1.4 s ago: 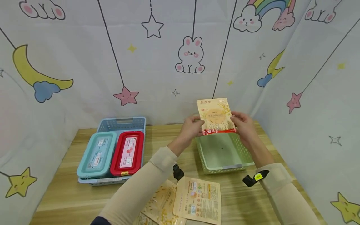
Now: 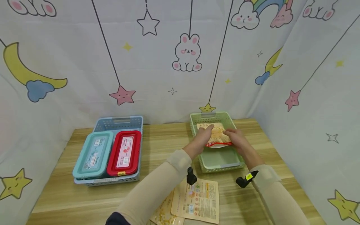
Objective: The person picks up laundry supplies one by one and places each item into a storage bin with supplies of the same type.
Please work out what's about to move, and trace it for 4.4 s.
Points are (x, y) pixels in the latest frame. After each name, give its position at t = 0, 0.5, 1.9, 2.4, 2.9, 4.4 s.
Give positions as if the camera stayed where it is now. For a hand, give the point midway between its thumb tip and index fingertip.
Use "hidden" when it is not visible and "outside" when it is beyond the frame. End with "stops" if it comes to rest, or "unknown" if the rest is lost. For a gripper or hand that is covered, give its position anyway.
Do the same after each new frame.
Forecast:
left hand: (204, 126) (202, 125) (202, 125) (202, 125) (204, 124) (187, 107)
right hand: (221, 130) (219, 131) (219, 127) (221, 127) (221, 127) (216, 118)

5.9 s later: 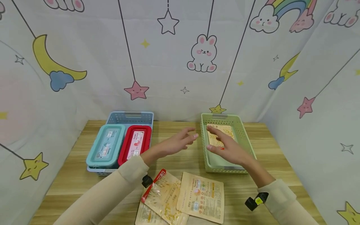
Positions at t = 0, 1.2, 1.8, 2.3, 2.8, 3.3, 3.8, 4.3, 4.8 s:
left hand: (193, 132) (183, 161) (182, 172) (180, 180) (180, 184) (183, 181) (183, 179) (183, 178) (187, 182)
right hand: (204, 136) (190, 153) (186, 157) (183, 166) (183, 173) (184, 173) (186, 171) (189, 175) (191, 176)

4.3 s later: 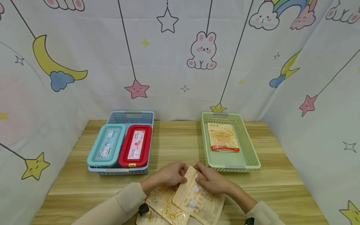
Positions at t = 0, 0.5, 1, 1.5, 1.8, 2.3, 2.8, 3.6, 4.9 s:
beige laundry pouch with printed label: (201, 196) (200, 198) (200, 198) (200, 197) (201, 195) (203, 190) (204, 180) (204, 171) (208, 152)
left hand: (184, 177) (188, 182) (190, 183) (189, 182) (188, 180) (187, 182) (187, 175) (188, 165) (193, 141)
right hand: (190, 174) (192, 175) (193, 177) (196, 176) (198, 174) (201, 168) (206, 160) (212, 153) (219, 138)

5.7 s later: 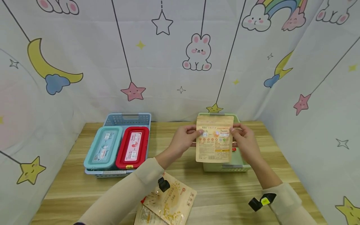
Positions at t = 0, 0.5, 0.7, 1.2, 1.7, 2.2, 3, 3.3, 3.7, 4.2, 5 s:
beige laundry pouch with printed label: (214, 139) (220, 133) (222, 133) (226, 132) (227, 135) (227, 137) (227, 137) (226, 138) (226, 141) (226, 146) (225, 149)
left hand: (199, 129) (205, 124) (206, 124) (208, 123) (211, 126) (209, 128) (211, 129) (211, 127) (212, 128) (211, 130) (212, 133)
right hand: (226, 127) (232, 122) (233, 122) (237, 122) (238, 125) (237, 127) (236, 129) (234, 130) (234, 133) (233, 137) (229, 145)

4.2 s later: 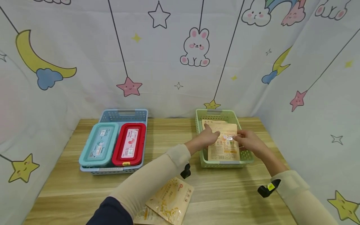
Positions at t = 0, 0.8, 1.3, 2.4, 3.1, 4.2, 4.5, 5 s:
left hand: (208, 126) (209, 130) (211, 131) (215, 135) (214, 135) (213, 131) stops
right hand: (230, 133) (227, 141) (225, 144) (225, 148) (224, 147) (226, 141) (224, 137) (222, 134)

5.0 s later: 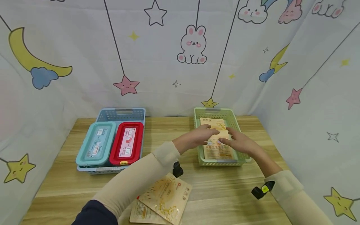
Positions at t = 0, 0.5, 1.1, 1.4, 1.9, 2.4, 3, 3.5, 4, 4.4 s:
left hand: (211, 128) (207, 128) (198, 126) (194, 126) (188, 129) (184, 137) (184, 152) (180, 168) (175, 174) (175, 175)
right hand: (219, 132) (217, 130) (214, 129) (211, 128) (208, 127) (203, 129) (194, 137) (188, 149) (183, 164) (182, 172)

